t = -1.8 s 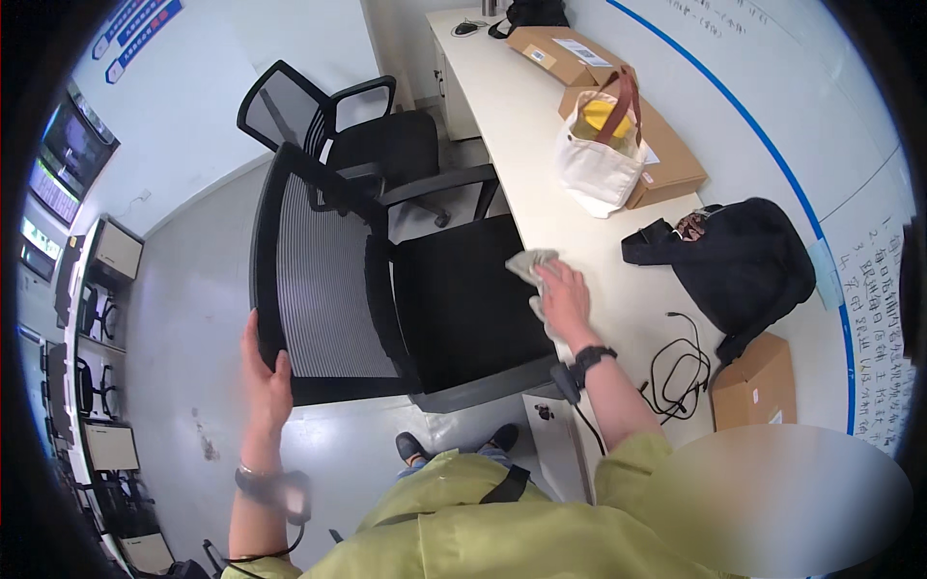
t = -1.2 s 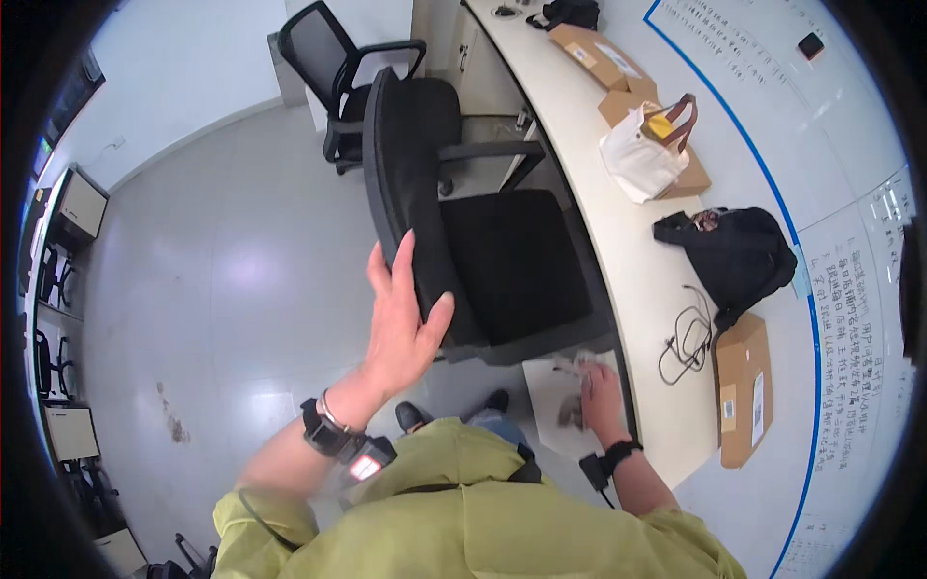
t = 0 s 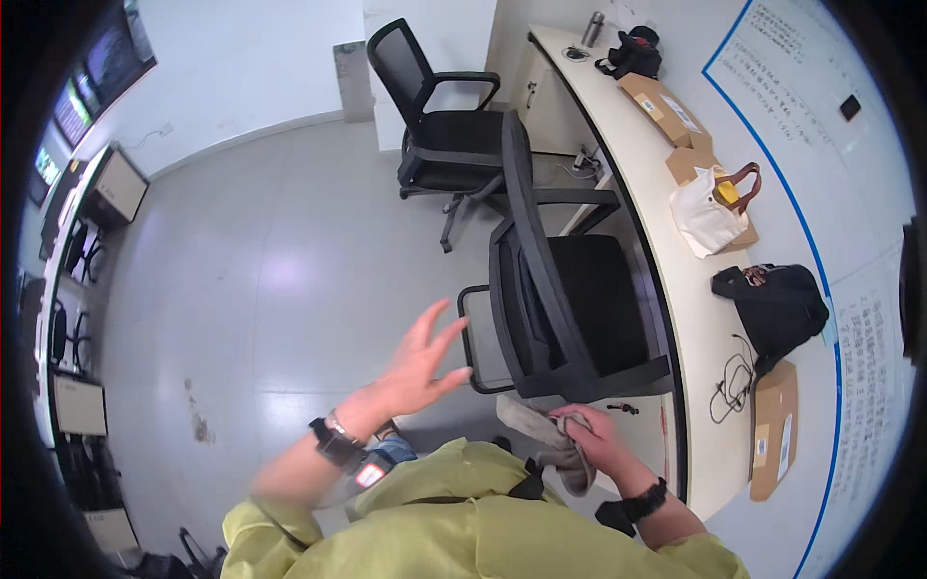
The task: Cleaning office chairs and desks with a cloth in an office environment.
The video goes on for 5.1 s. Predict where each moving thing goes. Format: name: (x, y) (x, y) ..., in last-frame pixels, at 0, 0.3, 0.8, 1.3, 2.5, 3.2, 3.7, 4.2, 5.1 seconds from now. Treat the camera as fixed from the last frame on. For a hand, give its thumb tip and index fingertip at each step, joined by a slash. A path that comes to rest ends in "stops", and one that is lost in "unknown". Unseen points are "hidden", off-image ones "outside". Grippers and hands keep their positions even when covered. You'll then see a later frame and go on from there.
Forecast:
grey cleaning cloth: (550, 437) (555, 305) (511, 160) (500, 114) (457, 361) (455, 275) (471, 317) (424, 326) (238, 429)
black mesh chair with sled base: (558, 297) (525, 275) (527, 281) (530, 261) (552, 272) (552, 272) (550, 228) (544, 240) (457, 302)
left hand: (463, 374)/(459, 319) (316, 387)/(312, 368) (278, 388)/(276, 377) (242, 367)/(241, 373) (296, 196)/(297, 198) (405, 161)/(410, 163) (535, 204)/(540, 201) (534, 222)/(545, 211) (429, 256)/(437, 259)
right hand: (567, 420)/(554, 413) (574, 358)/(569, 317) (523, 175)/(525, 153) (511, 126)/(516, 110) (479, 368)/(492, 375) (485, 286)/(483, 289) (533, 344)/(528, 355) (488, 361)/(482, 369) (272, 479)/(265, 480)

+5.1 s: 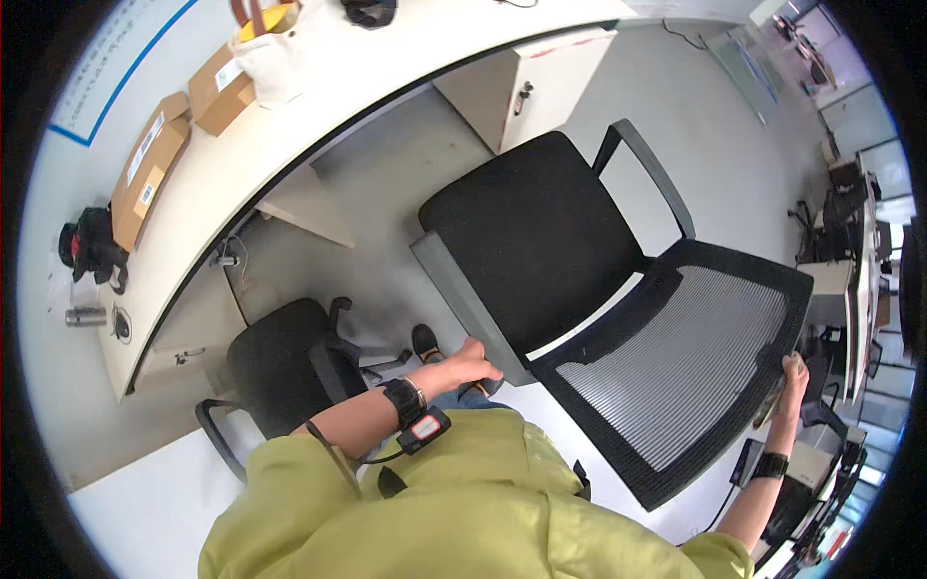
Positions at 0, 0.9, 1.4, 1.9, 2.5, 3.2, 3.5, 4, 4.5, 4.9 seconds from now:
grey cleaning cloth: (769, 402) (766, 428) hidden hidden hidden hidden hidden hidden hidden hidden
black mesh chair with sled base: (594, 311) (630, 254) (606, 293) hidden hidden hidden hidden hidden (610, 287) (611, 281)
left hand: (498, 371)/(487, 360) (552, 261)/(567, 251) (573, 226)/(590, 211) (547, 169)/(543, 147) (533, 311)/(554, 312) (529, 211)/(537, 192) (570, 315)/(588, 314) (591, 219)/(598, 195) (569, 294)/(587, 289) (522, 176)/(531, 155)
right hand: (788, 357)/(784, 362) (746, 417)/(777, 410) (743, 467)/(764, 482) unknown

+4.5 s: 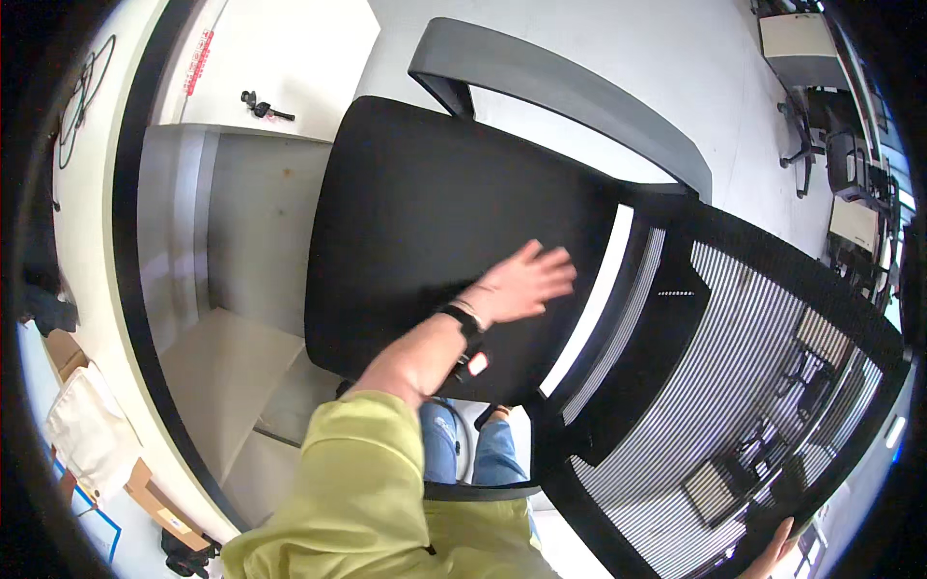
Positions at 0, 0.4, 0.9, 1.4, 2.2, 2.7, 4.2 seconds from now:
left hand: (540, 298)/(560, 275) (365, 203)/(350, 166) (496, 343)/(516, 318) (325, 264)/(314, 233) (466, 399)/(492, 389) (315, 325)/(318, 288) (491, 403)/(512, 398)
right hand: (786, 513)/(801, 498) (784, 517)/(796, 499) (792, 514)/(796, 499) (801, 508)/(801, 495) (806, 506)/(801, 495) (808, 499)/(811, 488) (796, 525)/(804, 503)

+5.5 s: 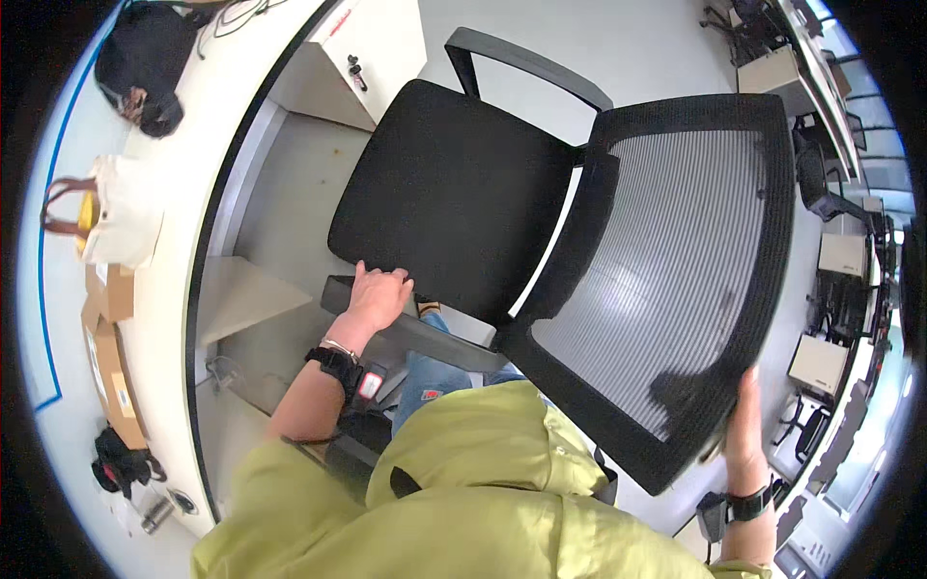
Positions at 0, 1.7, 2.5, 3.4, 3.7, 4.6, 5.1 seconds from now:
grey cleaning cloth: (714, 441) (706, 278) (636, 285) (554, 255) (590, 193) (495, 31) (422, 97)
black mesh chair with sled base: (558, 253) (464, 235) (431, 237) (417, 240) (422, 223) (375, 208) (339, 221)
left hand: (409, 290)/(401, 286) (291, 327)/(299, 331) (264, 318)/(282, 327) (243, 316)/(261, 321) (255, 312)/(268, 320) (271, 346)/(257, 344) (267, 465)/(250, 403)
right hand: (758, 365)/(737, 351) (658, 263)/(665, 198) (610, 248)/(631, 195) (501, 202)/(530, 144) (539, 146)/(548, 115) (474, 49)/outside (341, 449)/(309, 431)

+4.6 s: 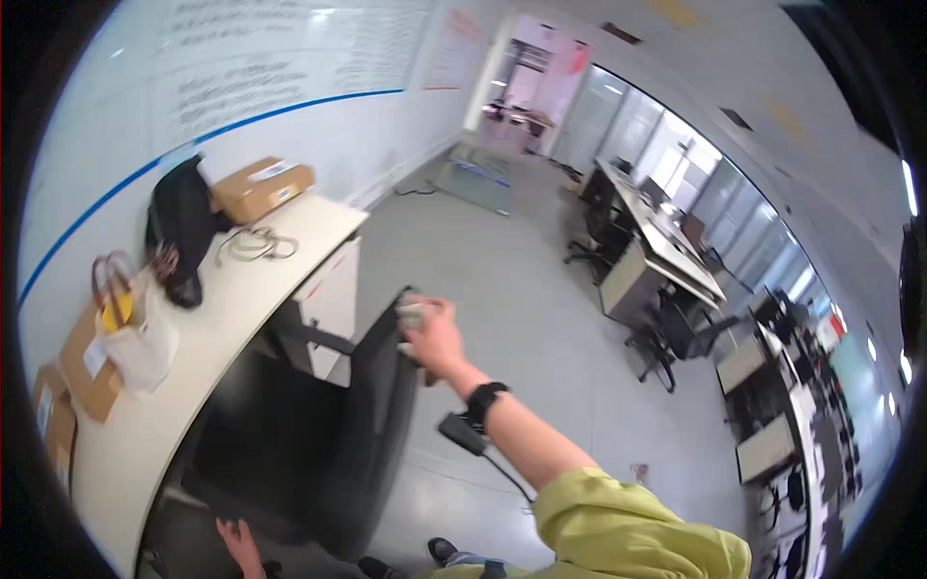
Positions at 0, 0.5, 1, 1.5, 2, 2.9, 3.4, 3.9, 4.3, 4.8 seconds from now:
grey cleaning cloth: (413, 321) (384, 353) (349, 392) (364, 386) (378, 380) (383, 529) outside outside outside outside
black mesh chair with sled base: (326, 434) (302, 437) stops
left hand: (234, 520)/(216, 516) (285, 530)/(274, 495) (290, 496)/(271, 484) (294, 502)/(287, 496) (308, 516)/(308, 507) (301, 504)/(281, 498) unknown
right hand: (403, 331)/(413, 303) (345, 520)/(327, 503) (351, 425)/(344, 393) (347, 461)/(339, 440) (382, 395)/(375, 371) (391, 534)/(374, 527) outside outside outside outside

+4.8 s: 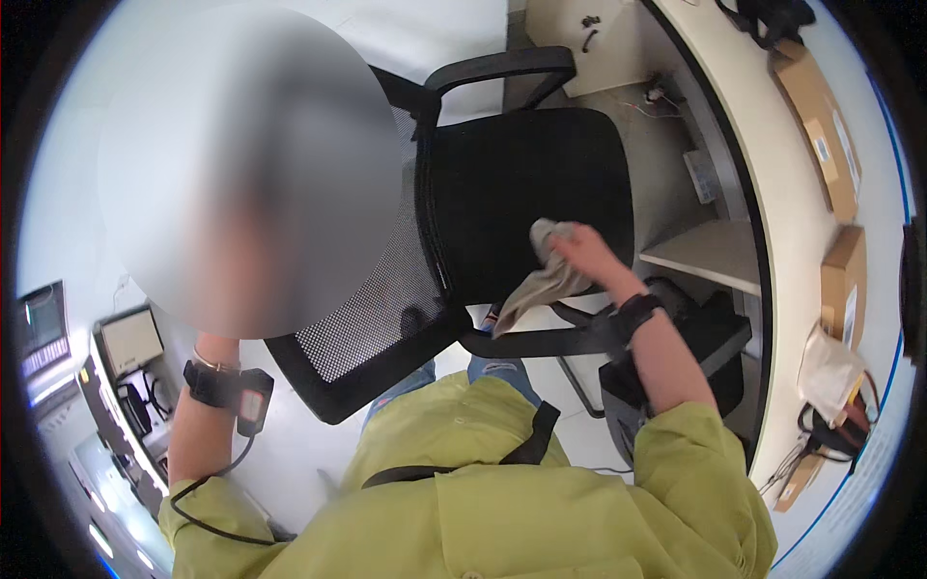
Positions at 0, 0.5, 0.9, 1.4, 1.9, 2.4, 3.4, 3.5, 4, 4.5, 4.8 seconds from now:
grey cleaning cloth: (542, 272) (530, 156) (470, 167) (552, 214) (505, 303) (632, 206) (475, 150) (460, 210) (562, 82) (459, 73) (522, 60)
black mesh swivel chair with wheels: (442, 217) (434, 206) (433, 197) (438, 204) (451, 198) (492, 192) (442, 187) (442, 190) (427, 200) stops
left hand: (259, 217)/(227, 162) (255, 222)/(223, 161) (242, 246)/(205, 194) (245, 222)/(212, 174) (238, 224)/(208, 176) (230, 224)/(202, 183) (232, 212)/(202, 172) (236, 211)/(202, 173) (249, 224)/(219, 167) (252, 248)/(217, 196) (249, 249)/(219, 189)
right hand: (549, 245)/(554, 246) (525, 138)/(538, 131) (482, 188)/(470, 172) (571, 229)/(560, 213) (515, 307)/(504, 308) (635, 177)/(637, 159) (489, 180)/(485, 164) (473, 230)/(462, 222) (556, 70)/(566, 56) (491, 95)/(466, 76) (517, 81)/(506, 56)

